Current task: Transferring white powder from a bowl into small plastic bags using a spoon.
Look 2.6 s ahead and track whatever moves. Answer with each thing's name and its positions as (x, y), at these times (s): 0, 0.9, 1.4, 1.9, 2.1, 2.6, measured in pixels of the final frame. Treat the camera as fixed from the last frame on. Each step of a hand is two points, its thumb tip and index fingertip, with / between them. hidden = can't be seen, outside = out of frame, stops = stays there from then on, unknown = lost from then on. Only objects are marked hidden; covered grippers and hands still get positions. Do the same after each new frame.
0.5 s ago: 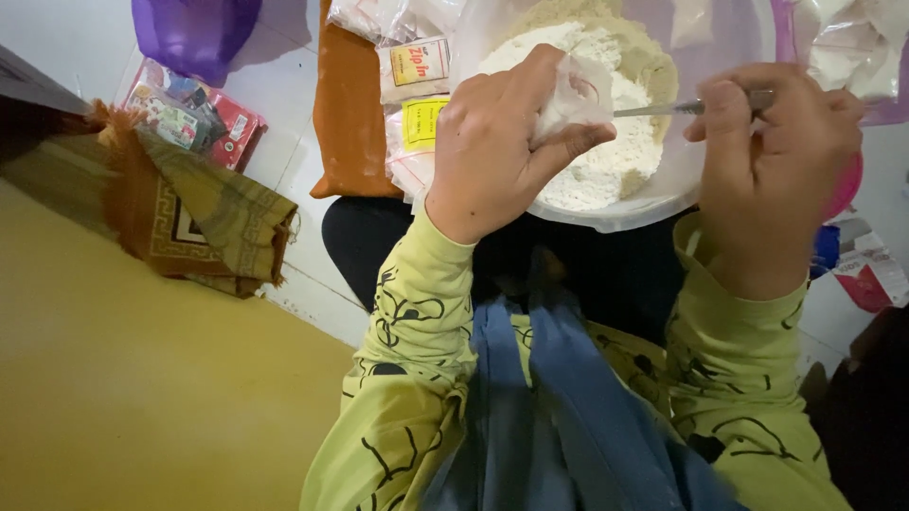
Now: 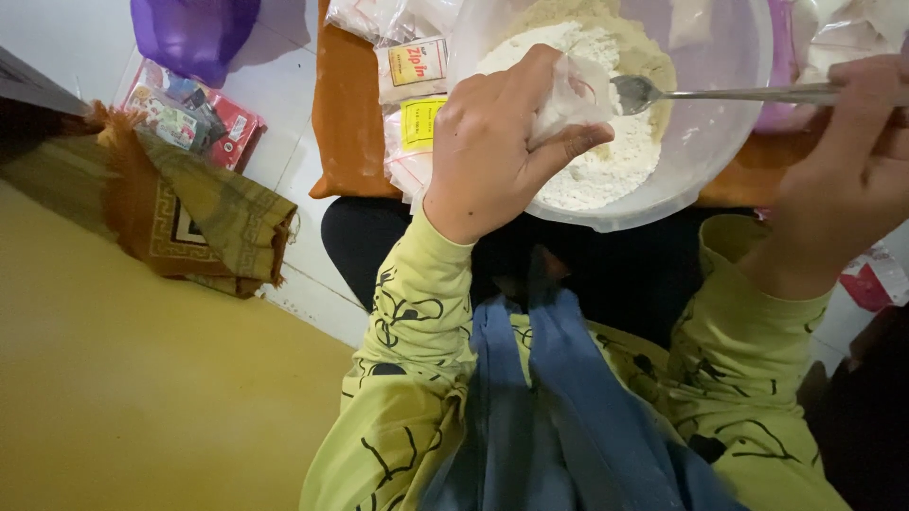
long metal spoon: (746, 95) (774, 84) (761, 92) (747, 101) (708, 156) (722, 163)
left hand: (617, 131)/(565, 91) (616, 135)/(561, 78) (616, 135)/(562, 74) stops
right hand: (876, 80)/(837, 81) outside/(893, 66) unknown

